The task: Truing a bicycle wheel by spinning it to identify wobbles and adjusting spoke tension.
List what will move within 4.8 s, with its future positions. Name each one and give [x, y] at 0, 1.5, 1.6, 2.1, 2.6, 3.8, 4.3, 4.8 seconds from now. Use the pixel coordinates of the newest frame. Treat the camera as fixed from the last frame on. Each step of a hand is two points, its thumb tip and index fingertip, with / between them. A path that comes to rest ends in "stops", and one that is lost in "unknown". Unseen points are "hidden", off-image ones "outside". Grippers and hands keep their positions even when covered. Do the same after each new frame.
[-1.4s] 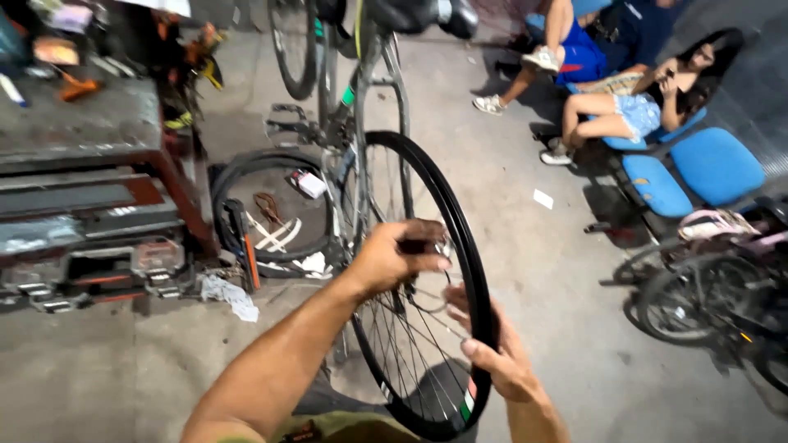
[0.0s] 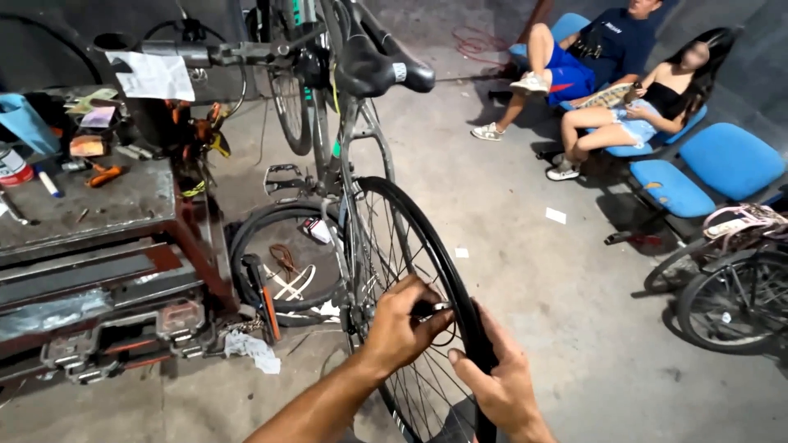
small round metal spoke wrench: [440, 306] [421, 271] [419, 271] [418, 262] [422, 265] [430, 278] [434, 289] [435, 300]
left hand: [453, 311]/[440, 304] [426, 285]/[424, 262] [431, 283]/[429, 257] [429, 272]/[422, 253] [434, 280]/[421, 258] [442, 293]/[427, 265] [447, 295]/[427, 288] [447, 316]/[436, 307]
right hand: [452, 354]/[468, 303] [453, 393]/[453, 326] [453, 391]/[454, 325] [449, 375]/[445, 312] [457, 377]/[447, 317] [441, 319]/[449, 265] [447, 330]/[458, 282] [438, 350]/[446, 280]

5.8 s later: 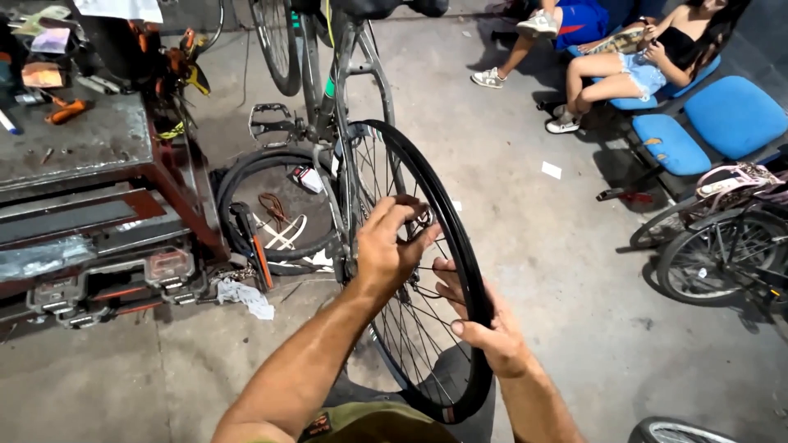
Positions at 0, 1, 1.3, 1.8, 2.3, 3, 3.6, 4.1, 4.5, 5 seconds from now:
black tireless bicycle wheel: [415, 271] [440, 267] [444, 265] [445, 268] [432, 258] [409, 257] [416, 250] [427, 259] [439, 260] [418, 264]
small round metal spoke wrench: [422, 219] [433, 267] [435, 258] [443, 271] [424, 257] [437, 235] [445, 255] [442, 256] [449, 263] [427, 221]
left hand: [437, 225]/[425, 214] [448, 276]/[438, 268] [457, 276]/[434, 247] [456, 287]/[444, 265] [427, 260]/[422, 246] [446, 262]/[439, 224] [451, 265]/[445, 257] [457, 268]/[442, 254] [454, 286]/[452, 270] [434, 237]/[422, 211]
right hand: [454, 331]/[445, 265] [457, 303]/[486, 240] [451, 315]/[466, 239] [470, 313]/[490, 255] [461, 333]/[460, 273] [479, 311]/[484, 254] [450, 301]/[469, 251] [451, 316]/[470, 250] [460, 316]/[470, 247] [455, 335]/[455, 268]

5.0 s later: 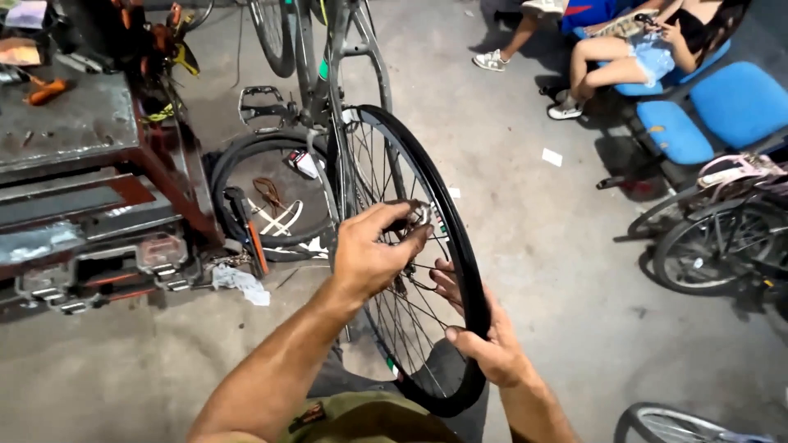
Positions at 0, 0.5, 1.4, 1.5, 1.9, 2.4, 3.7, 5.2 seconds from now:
black tireless bicycle wheel: [411, 260] [406, 260] [404, 264] [405, 264] [420, 255] [434, 254] [404, 261] [436, 261]
small round metal spoke wrench: [421, 215] [421, 217] [438, 229] [436, 233] [435, 247] [437, 250] [418, 205] [431, 268]
left hand: [428, 232]/[417, 204] [429, 230]/[423, 201] [448, 241]/[426, 232] [447, 241]/[430, 236] [449, 256]/[450, 247] [447, 254]/[435, 246] [421, 218]/[426, 195] [442, 275]/[440, 272]
right hand: [448, 334]/[449, 265] [449, 338]/[449, 268] [450, 289]/[479, 235] [443, 279]/[465, 231] [445, 295]/[460, 219] [458, 301]/[474, 236] [452, 330]/[447, 264] [450, 304]/[478, 245]

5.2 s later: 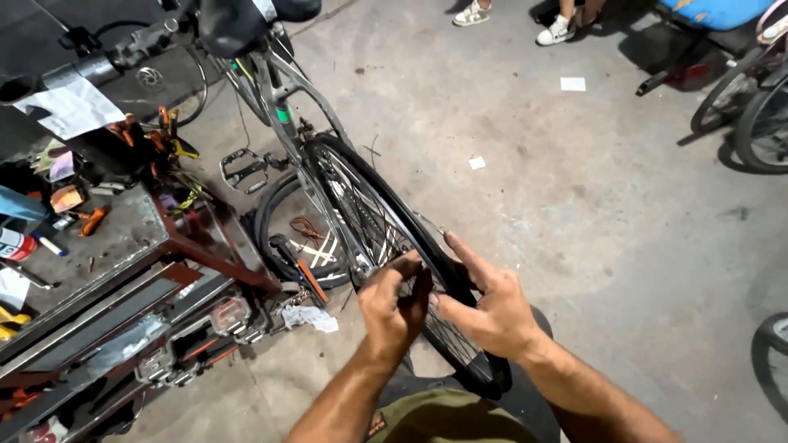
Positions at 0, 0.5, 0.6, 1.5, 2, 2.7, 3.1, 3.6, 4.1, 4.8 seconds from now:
black tireless bicycle wheel: [405, 266] [412, 269] [409, 271] [388, 273] [382, 278] [366, 279] [373, 277] [393, 271] [398, 270] [401, 269]
small round metal spoke wrench: [415, 269] [413, 262] [413, 266] [421, 273] [384, 276] [391, 231] [394, 246] [414, 256] [412, 263] [414, 264]
left hand: [427, 272]/[425, 270] [433, 267]/[417, 242] [434, 272]/[423, 249] [439, 289]/[427, 275] [407, 285]/[393, 281] [405, 233]/[389, 233] [401, 254]/[393, 240] [432, 273]/[413, 258] [416, 277]/[418, 268] [422, 260]/[409, 261]
right hand: [432, 303]/[441, 236] [441, 297]/[425, 240] [446, 299]/[431, 247] [433, 317]/[420, 252] [422, 290]/[425, 224] [387, 266]/[385, 241] [398, 277]/[394, 237] [436, 297]/[442, 233] [417, 312]/[422, 246] [440, 303]/[442, 240]

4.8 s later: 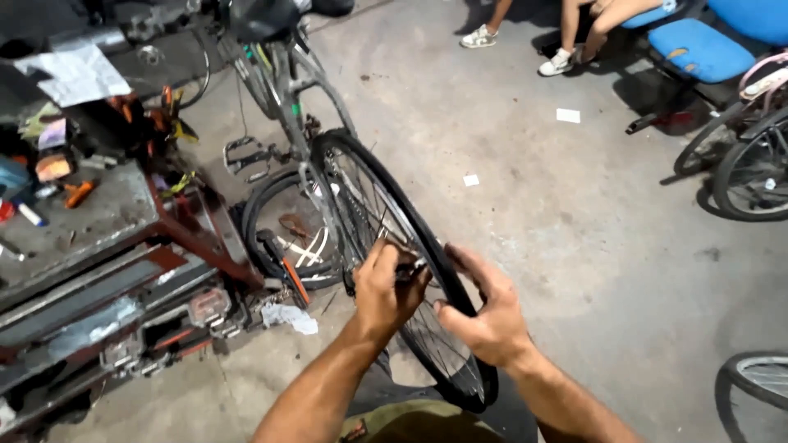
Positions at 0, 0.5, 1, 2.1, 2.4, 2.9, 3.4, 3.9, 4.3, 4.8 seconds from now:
black tireless bicycle wheel: [405, 268] [414, 260] [421, 257] [440, 278] [433, 287] [431, 291] [421, 262] [419, 247] [416, 254] [377, 269]
small round metal spoke wrench: [416, 265] [418, 269] [422, 296] [403, 340] [415, 350] [389, 327] hidden hidden hidden hidden
left hand: [425, 261]/[412, 261] [435, 288]/[430, 281] [446, 293]/[432, 276] [423, 350]/[417, 334] [436, 361]/[431, 353] [406, 329]/[399, 329] [328, 229]/[337, 232] [311, 135]/[294, 162] [310, 136]/[300, 179] [311, 133]/[306, 176]
right hand: [441, 304]/[447, 243] [443, 322]/[436, 252] [448, 325]/[434, 260] [462, 346]/[430, 283] [458, 358]/[440, 293] [457, 352]/[438, 277] [443, 296]/[428, 221] [446, 312]/[421, 249] [484, 313]/[444, 303] [472, 362]/[472, 361]

